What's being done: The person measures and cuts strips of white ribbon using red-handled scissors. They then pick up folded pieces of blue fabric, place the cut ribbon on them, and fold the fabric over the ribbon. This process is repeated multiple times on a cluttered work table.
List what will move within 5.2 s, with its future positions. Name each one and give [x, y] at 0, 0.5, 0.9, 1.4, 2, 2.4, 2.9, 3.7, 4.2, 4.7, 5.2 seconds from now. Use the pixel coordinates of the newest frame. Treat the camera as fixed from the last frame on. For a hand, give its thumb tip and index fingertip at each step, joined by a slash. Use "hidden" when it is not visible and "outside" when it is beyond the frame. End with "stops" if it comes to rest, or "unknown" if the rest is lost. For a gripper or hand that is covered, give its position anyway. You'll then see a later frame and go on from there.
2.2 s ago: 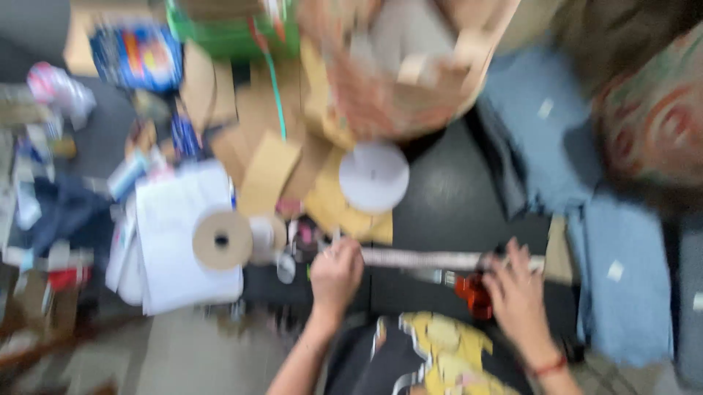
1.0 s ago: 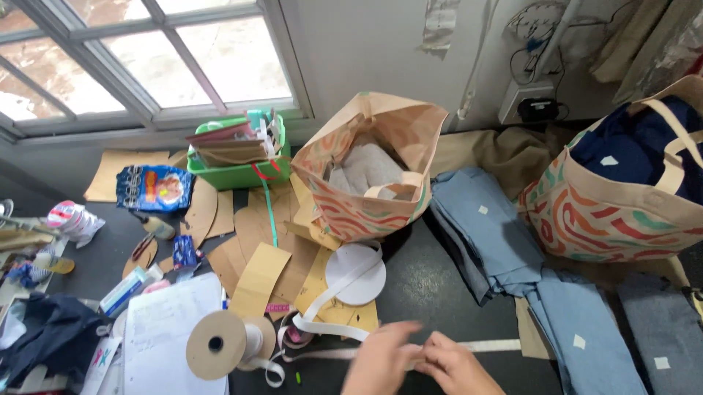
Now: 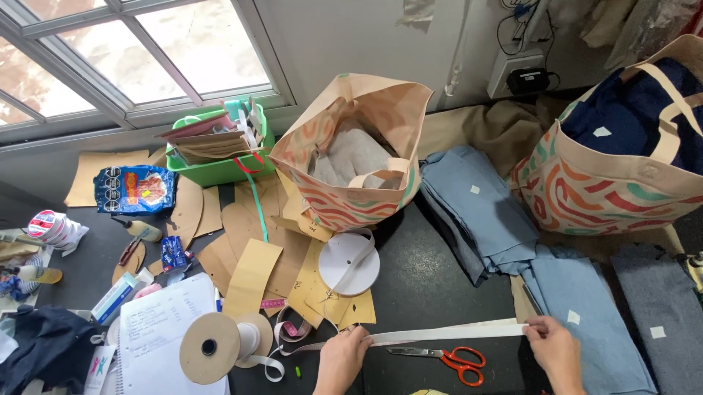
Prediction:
long white ribbon from a roll: [428, 335] [429, 331] [427, 334] [421, 333] [428, 337] [416, 344] [417, 344] [412, 349] [408, 345] [405, 345] [398, 337]
left hand: [369, 339]/[362, 343] [368, 335]/[361, 339] [366, 336]/[358, 338] [364, 336]/[354, 337] [360, 344]/[349, 338] [343, 347]/[347, 338] [339, 349]/[336, 351] [321, 358]/[313, 357] [302, 352]/[298, 355] [293, 351]/[291, 354] [306, 346]/[305, 343]
right hand: [529, 328]/[528, 326] [524, 322]/[523, 320] [518, 322]/[517, 322] [510, 320]/[507, 318] [523, 330]/[526, 325] [509, 350]/[496, 323] [506, 324]/[508, 322] [509, 323]/[513, 321] [511, 323]/[515, 322] [510, 321]/[515, 321] [465, 378]/[457, 351]

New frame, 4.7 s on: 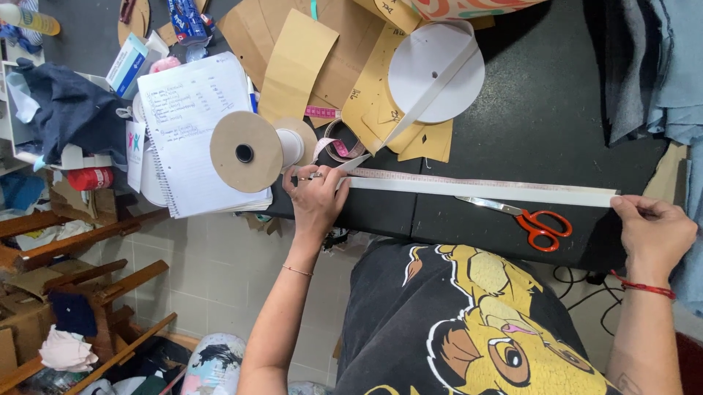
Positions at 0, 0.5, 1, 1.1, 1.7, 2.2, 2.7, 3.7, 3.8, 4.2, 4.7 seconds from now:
red-handled scissors: [522, 215] [520, 216] [514, 229] [490, 228] [482, 229] [448, 194] [570, 162] outside stops
long white ribbon from a roll: [467, 190] [472, 186] [472, 177] [480, 181] [480, 181] [478, 180] [396, 147] stops
cut white ribbon strip: hidden hidden hidden hidden hidden hidden [521, 183] outside outside outside outside
folded blue fabric piece: [681, 66] [681, 66] [681, 66] [681, 66] [681, 66] [681, 66] [681, 66] outside [698, 110] [606, 202] [640, 196]
left hand: [344, 175]/[342, 178] [363, 177]/[362, 172] [409, 154]/[403, 152] [417, 150]/[407, 149] [414, 150]/[405, 150] [427, 163]/[414, 158] [460, 170]/[462, 163] outside [669, 166]/[657, 157] [603, 246]/[591, 242] [645, 180]/[694, 160]
right hand: [620, 196]/[627, 198] [538, 245]/[540, 216] [535, 265]/[508, 259] [527, 257]/[484, 260] [501, 263]/[470, 254] [430, 241]/[440, 206] [569, 203]/[577, 172] outside outside outside outside

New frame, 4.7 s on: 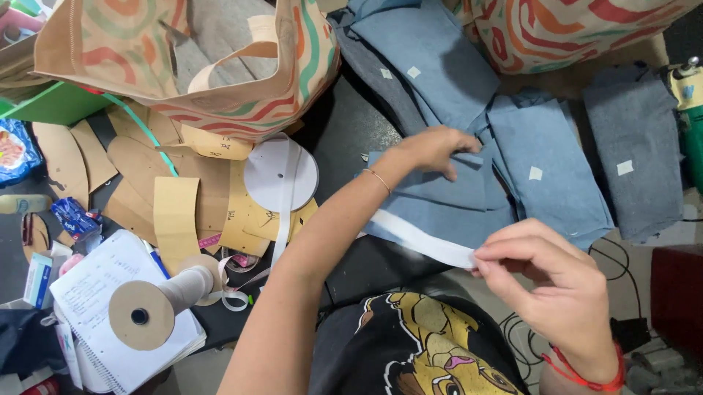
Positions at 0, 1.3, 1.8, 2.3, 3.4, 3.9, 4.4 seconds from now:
red-handled scissors: [428, 159] [428, 159] [397, 182] [373, 158] stops
long white ribbon from a roll: [282, 233] [282, 233] [279, 244] [319, 208] [368, 248] [347, 233] [364, 244]
folded blue fabric piece: [445, 197] [560, 174] [538, 167] stops
left hand: [452, 180]/[469, 154] [485, 133]/[503, 123] [303, 226]/[292, 218] [320, 222]/[312, 223] [294, 278]/[287, 280] [273, 276]/[268, 285] [322, 284]/[313, 263]
right hand: [479, 261]/[478, 257] [600, 204]/[617, 190] [432, 205]/[435, 181] [399, 174]/[401, 155] [445, 224]/[443, 226] [433, 207]/[425, 212] [422, 221]/[421, 222]

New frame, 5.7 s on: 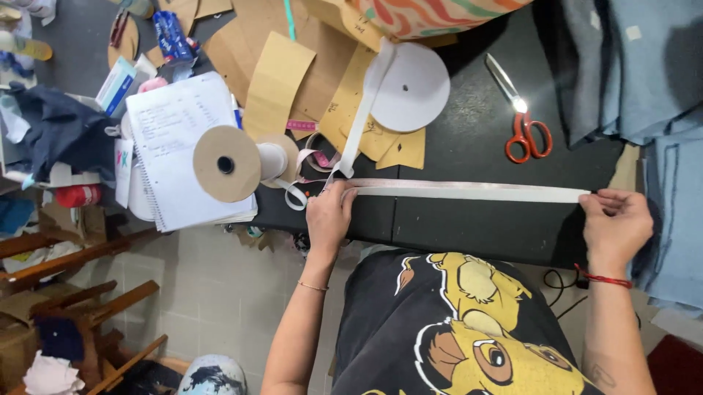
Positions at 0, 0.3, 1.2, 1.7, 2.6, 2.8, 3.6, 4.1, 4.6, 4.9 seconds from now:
red-handled scissors: [521, 111] [521, 111] [520, 109] [499, 224] [477, 207] [482, 206] [540, 134] [538, 115] stops
long white ribbon from a roll: [456, 193] [453, 195] [463, 188] [460, 186] [444, 180] [445, 180] [387, 172] stops
cut white ribbon strip: hidden hidden hidden hidden hidden hidden [519, 183] [562, 194] outside outside
folded blue fabric piece: [654, 60] [654, 60] [654, 60] [654, 60] [654, 60] [654, 60] [654, 60] [674, 8] [561, 155] [552, 149]
left hand: [354, 190]/[349, 192] [343, 188]/[335, 188] [357, 192]/[358, 189] [430, 157]/[430, 155] [448, 178]/[430, 176] [450, 176]/[432, 174] [518, 138]/[522, 133] [650, 63]/[655, 63] [534, 191]/[548, 194] [569, 189]/[569, 176]
right hand: [586, 194]/[603, 195] [588, 194]/[602, 193] [526, 155]/[539, 136] [514, 250]/[495, 252] [475, 246]/[463, 224] [475, 248]/[468, 221] [505, 180]/[501, 166] [493, 198]/[499, 200] outside outside

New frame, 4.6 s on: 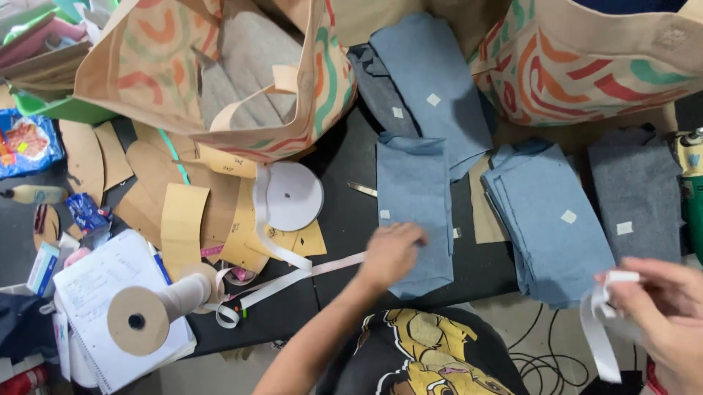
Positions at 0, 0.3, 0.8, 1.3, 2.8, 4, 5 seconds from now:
long white ribbon from a roll: [297, 267] [297, 267] [297, 267] [297, 267] [288, 278] [360, 288] [371, 282]
cut white ribbon strip: [599, 318] [556, 236] [515, 327] hidden hidden hidden hidden
folded blue fabric piece: [415, 214] [417, 204] [418, 206] [416, 208] [551, 213] stops
pink measuring tape: [338, 263] [338, 263] [338, 263] [338, 263] [354, 265] [344, 267] [344, 267]
left hand: [411, 247]/[422, 246] [445, 231]/[439, 221] [430, 233]/[423, 238] [405, 242]/[404, 243] [306, 294]/[307, 284] [315, 307]/[299, 309] [297, 317]/[285, 318]
right hand: [612, 289]/[623, 263] [595, 271]/[607, 261] [550, 326]/[541, 301] [436, 176]/[435, 164] [416, 248]/[415, 243] [399, 297]/[398, 303] [448, 263]/[446, 255]

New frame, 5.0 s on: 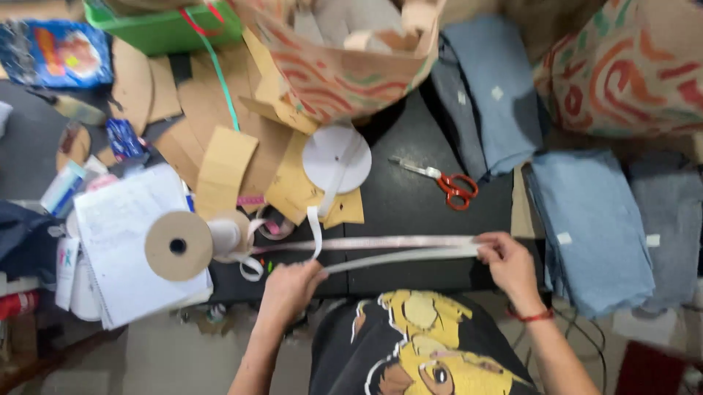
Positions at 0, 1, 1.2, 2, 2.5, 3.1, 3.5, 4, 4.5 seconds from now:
long white ribbon from a roll: [395, 257] [388, 241] [384, 243] [383, 242] [389, 240] [400, 244] stops
left hand: [326, 274]/[313, 274] [281, 244]/[279, 253] [271, 247]/[267, 257] [269, 238]/[268, 241] [274, 237]/[266, 240] [278, 242]/[276, 249] [278, 240]/[277, 240] [281, 241]/[279, 248] [277, 242]/[271, 254]
right hand: [479, 246]/[478, 239] [497, 235]/[502, 233] [498, 236]/[503, 232] [503, 237]/[509, 234] [513, 239]/[518, 239] [525, 240]/[524, 238] stops

